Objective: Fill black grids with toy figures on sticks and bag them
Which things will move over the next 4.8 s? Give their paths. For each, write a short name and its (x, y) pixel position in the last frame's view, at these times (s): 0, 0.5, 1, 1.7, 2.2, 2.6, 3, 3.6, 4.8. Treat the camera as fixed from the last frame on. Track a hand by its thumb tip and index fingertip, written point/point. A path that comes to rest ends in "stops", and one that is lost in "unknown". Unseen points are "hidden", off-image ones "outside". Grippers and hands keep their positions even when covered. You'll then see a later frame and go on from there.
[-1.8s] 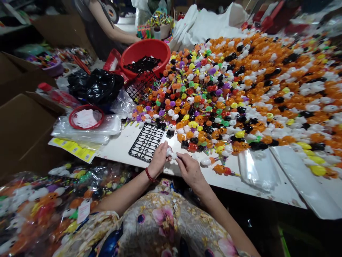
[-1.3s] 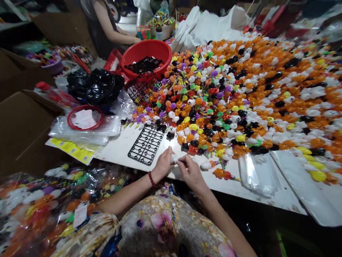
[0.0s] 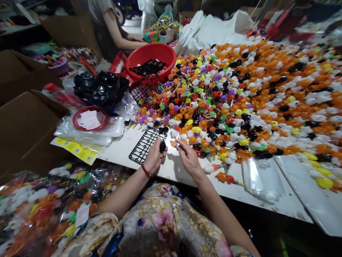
black toy figure: (162, 146) (171, 153) (179, 151) hidden hidden hidden hidden hidden hidden
stick with orange top: (174, 143) (175, 156) (185, 152) hidden hidden hidden hidden hidden hidden
white ghost figure: hidden hidden hidden (170, 142) (170, 153) (175, 160) (184, 158) hidden hidden
stick with red top: hidden hidden hidden hidden (180, 150) (183, 159) (191, 156) hidden hidden
orange pumpkin figure: hidden hidden hidden hidden (174, 133) (174, 133) (174, 133) (165, 140) (174, 157)
left hand: (161, 132)/(163, 144) (170, 141)/(168, 151) (176, 144)/(177, 151) (173, 145)/(171, 144) (171, 146)/(173, 152) (175, 150)/(177, 158) (181, 149)/(183, 156) (171, 140)/(167, 138) (175, 145)/(171, 155)
right hand: (178, 147)/(173, 140) (177, 158)/(173, 156) (188, 155)/(183, 153) (175, 129)/(173, 128) (183, 148)/(183, 148) (183, 157)/(184, 159) (193, 156)/(193, 156) (171, 134)/(167, 133) (176, 159)/(173, 159)

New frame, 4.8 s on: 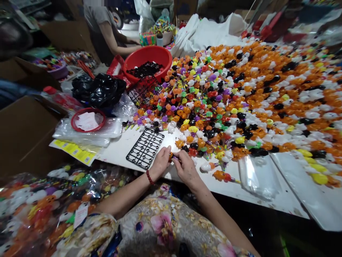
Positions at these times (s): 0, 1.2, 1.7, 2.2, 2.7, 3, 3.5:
stick with black top: hidden hidden (186, 151) (190, 158) (184, 163) (180, 164) (200, 152)
white ghost figure: hidden hidden hidden (178, 156) (176, 162) (173, 162) (194, 147)
left hand: (171, 145)/(168, 154) (155, 129)/(159, 128) (173, 133)/(176, 129) (179, 157)/(180, 152) (177, 159)/(177, 162) (172, 153)/(170, 161) (167, 142)/(168, 146)
right hand: (173, 158)/(170, 158) (164, 133)/(159, 128) (187, 156)/(184, 146) (194, 165)/(189, 158) (188, 166)/(182, 160) (182, 166)/(178, 164) (203, 152)/(199, 149)

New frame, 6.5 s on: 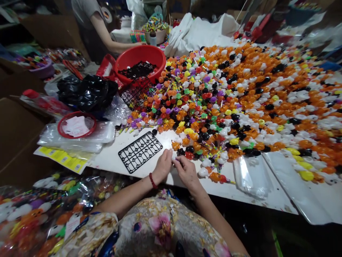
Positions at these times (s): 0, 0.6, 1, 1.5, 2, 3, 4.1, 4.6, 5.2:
stick with black top: hidden hidden (173, 144) (181, 149) (178, 152) (179, 157) (178, 160) (179, 163) (178, 164)
orange pumpkin figure: hidden hidden hidden (168, 129) (173, 147) (175, 152) (170, 159) (171, 163) (170, 162)
left hand: (174, 149)/(170, 156) (155, 131)/(156, 129) (169, 136)/(171, 136) (172, 132)/(170, 131) (176, 143)/(173, 145) (175, 145)/(173, 151) (175, 152)/(172, 155) (178, 165)/(180, 165) (177, 167)/(177, 166)
right hand: (174, 160)/(172, 162) (190, 142)/(189, 130) (175, 148)/(171, 134) (182, 154)/(179, 143) (179, 157)/(176, 147) (180, 159)/(179, 160) (179, 163)/(176, 163) (180, 166)/(175, 161) (180, 167)/(175, 158)

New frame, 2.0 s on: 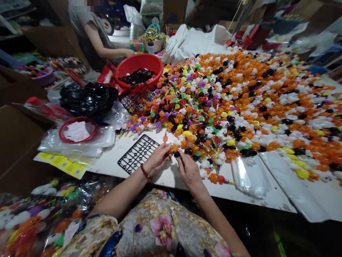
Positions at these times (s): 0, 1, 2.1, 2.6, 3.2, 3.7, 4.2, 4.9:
stick with black top: (176, 154) (177, 158) (177, 162) (178, 165) (177, 166) stops
orange pumpkin figure: (172, 149) (174, 154) (169, 161) (170, 164) (169, 164) (170, 164) (172, 163) (174, 164)
left hand: (174, 144)/(171, 147) (174, 147)/(172, 153) (174, 154)/(171, 157) (177, 166)/(179, 166) (176, 168)/(176, 168) (181, 170)/(176, 170) (173, 149)/(173, 162) (174, 152)/(172, 162)
right hand: (177, 159)/(175, 149) (179, 160)/(178, 162) (178, 164)/(175, 165) (179, 167)/(174, 163) (179, 168)/(174, 160) (176, 173)/(173, 164) (177, 171)/(175, 169) (178, 171)/(179, 167)

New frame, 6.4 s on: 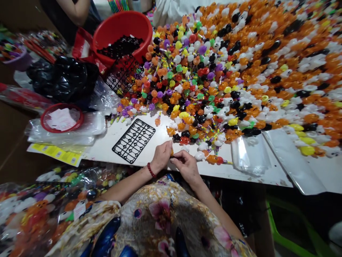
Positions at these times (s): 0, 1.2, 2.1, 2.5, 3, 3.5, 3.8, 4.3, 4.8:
stick with orange top: (158, 121) (168, 137) (173, 144) (170, 147) hidden hidden hidden hidden hidden
round black toy figure: hidden hidden hidden hidden (170, 114) (164, 130) (165, 134) (171, 142) (191, 151)
stick with purple top: hidden hidden hidden hidden hidden hidden hidden (170, 136) (184, 146)
right hand: (171, 159)/(172, 159) (170, 141)/(163, 132) (174, 148)/(171, 140) (172, 150)/(168, 149) (204, 126)/(206, 117) (170, 134)/(163, 124) (165, 140)/(162, 127) (177, 145)/(169, 130) (183, 151)/(182, 145)

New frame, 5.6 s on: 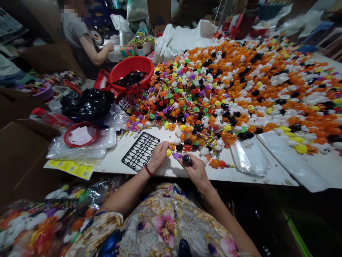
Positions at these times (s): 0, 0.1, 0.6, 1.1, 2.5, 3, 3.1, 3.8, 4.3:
round black toy figure: (186, 160) (188, 161) (184, 166) (208, 140) hidden hidden hidden hidden hidden
stick with purple top: (176, 156) (177, 156) (177, 164) (202, 132) hidden hidden hidden hidden hidden
yellow toy figure: (169, 152) (171, 154) (175, 163) (196, 126) hidden hidden hidden hidden hidden
orange pumpkin figure: hidden hidden hidden hidden (172, 149) (174, 148) (174, 148) (178, 139) hidden
stick with black top: hidden hidden hidden hidden (177, 156) (178, 151) (179, 151) (183, 142) hidden
left hand: (169, 141)/(170, 151) (171, 143)/(171, 152) (176, 149)/(173, 161) (171, 129)/(173, 130) (174, 144)/(171, 153) (176, 142)/(173, 151) (176, 140)/(173, 149) (171, 132)/(173, 141) (167, 131)/(166, 127)
right hand: (179, 159)/(178, 159) (179, 160)/(179, 161) (177, 164)/(177, 169) (204, 139)/(201, 134) (178, 158)/(173, 152) (178, 155)/(175, 151) (179, 154)/(177, 151) (188, 143)/(183, 142) (179, 134)/(176, 134)

